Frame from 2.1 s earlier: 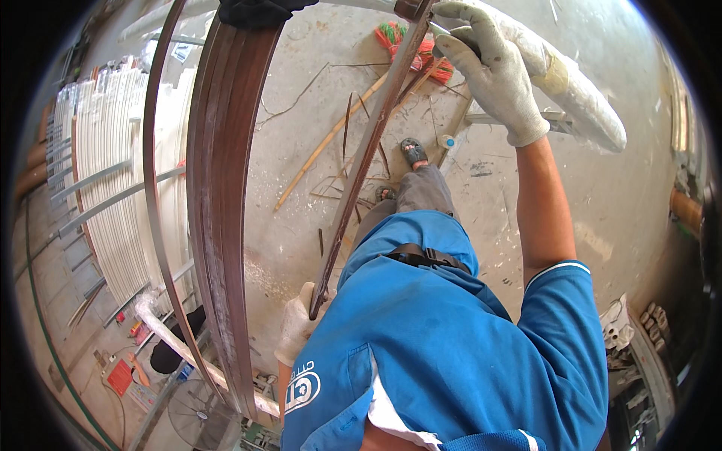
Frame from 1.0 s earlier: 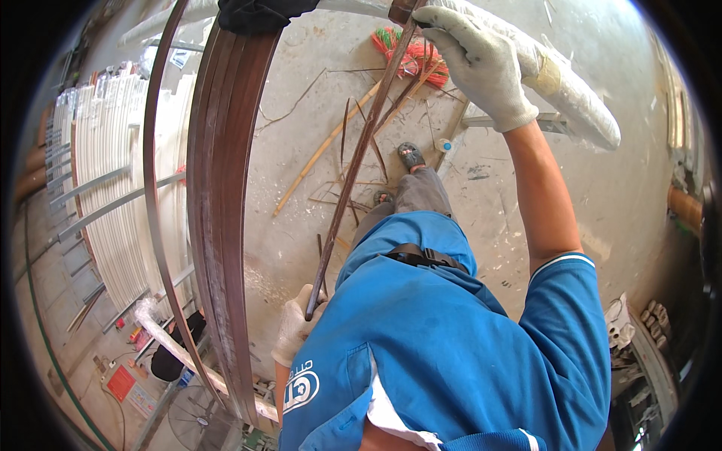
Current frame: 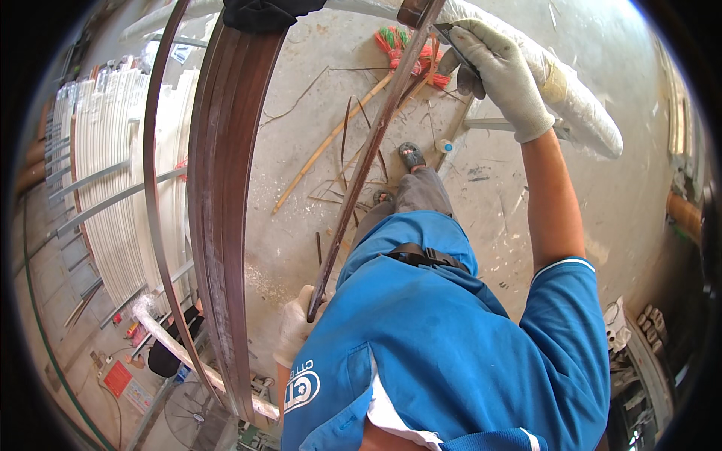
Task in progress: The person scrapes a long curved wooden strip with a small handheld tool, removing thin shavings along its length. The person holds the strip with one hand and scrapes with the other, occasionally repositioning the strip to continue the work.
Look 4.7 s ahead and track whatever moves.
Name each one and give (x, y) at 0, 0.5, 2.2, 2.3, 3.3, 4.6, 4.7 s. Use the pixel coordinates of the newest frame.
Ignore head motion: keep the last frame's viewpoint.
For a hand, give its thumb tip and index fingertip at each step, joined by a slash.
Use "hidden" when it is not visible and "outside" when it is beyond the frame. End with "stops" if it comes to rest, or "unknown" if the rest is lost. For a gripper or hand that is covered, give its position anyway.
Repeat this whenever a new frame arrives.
long brown wooden strip: (368, 156) (369, 157) (355, 204) (354, 203) (344, 211) (330, 191) (322, 200)
left hand: (331, 303)/(323, 303) (329, 303)/(323, 300) (322, 325)/(319, 317) (319, 335)/(318, 326) (331, 320)/(327, 324) (294, 310)/(275, 300) (286, 313)/(265, 304)
right hand: (459, 34)/(443, 36) (453, 35)/(438, 41) (360, 227)/(324, 214) (370, 197)/(333, 183) (402, 79)/(387, 49) (455, 28)/(442, 7) (440, 64)/(418, 42)

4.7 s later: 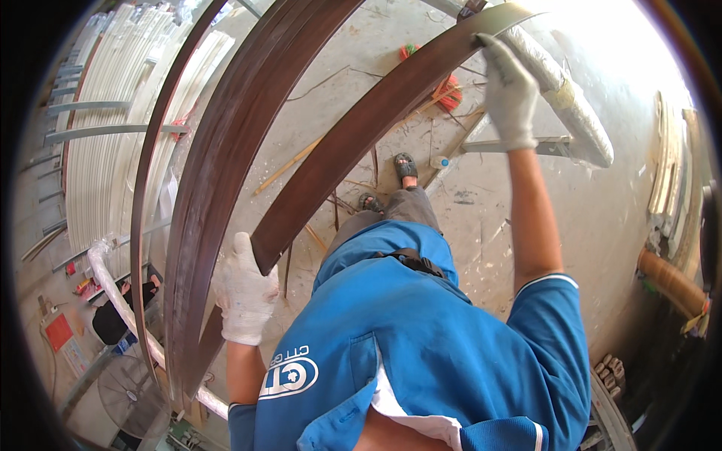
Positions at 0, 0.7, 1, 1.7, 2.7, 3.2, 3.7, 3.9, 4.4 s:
long brown wooden strip: (344, 147) (321, 171) (308, 177) (362, 157) (343, 138) (357, 188) (356, 191) (356, 188) (346, 131)
left hand: (269, 263)/(249, 245) (274, 259)/(251, 240) (245, 291)/(224, 274) (330, 260)/(305, 233) (274, 319)/(267, 290) (302, 336)/(305, 312) (317, 326)/(314, 309) (310, 345)/(308, 319) (256, 320)/(255, 308)
right hand: (487, 54)/(477, 31) (382, 155)/(350, 132) (449, 85)/(439, 60) (375, 211)/(339, 193) (508, 2)/outside (475, 20)/(469, 1) (339, 289)/(303, 283) (405, 139)/(382, 119) (530, 66)/(524, 57)

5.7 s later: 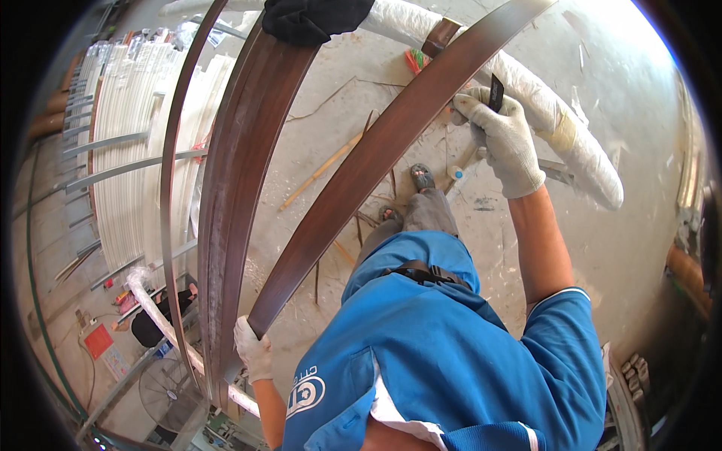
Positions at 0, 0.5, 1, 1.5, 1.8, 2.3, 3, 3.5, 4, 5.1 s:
long brown wooden strip: (367, 163) (363, 162) (360, 163) (356, 164) (354, 165) (341, 163) (350, 182) (345, 183) (348, 187) (341, 187)
small black scraper blade: (495, 95) (498, 101) (500, 94) (491, 91) (497, 104) (491, 111) (442, 121) (455, 128) (459, 129) (464, 139)
left hand: (259, 334)/(249, 321) (258, 330)/(246, 316) (257, 327)/(245, 313) (258, 326)/(245, 313) (259, 327)/(245, 312) (257, 336)/(250, 320) (272, 345)/(267, 331) stops
right hand: (459, 100)/(453, 103) (463, 100)/(455, 102) (463, 92)/(456, 96) (458, 98)/(452, 99) (464, 104)/(455, 104) (460, 107)/(451, 103) (397, 131)/(398, 136) (413, 135)/(409, 140) (416, 138)/(413, 142) (425, 144)/(420, 143)

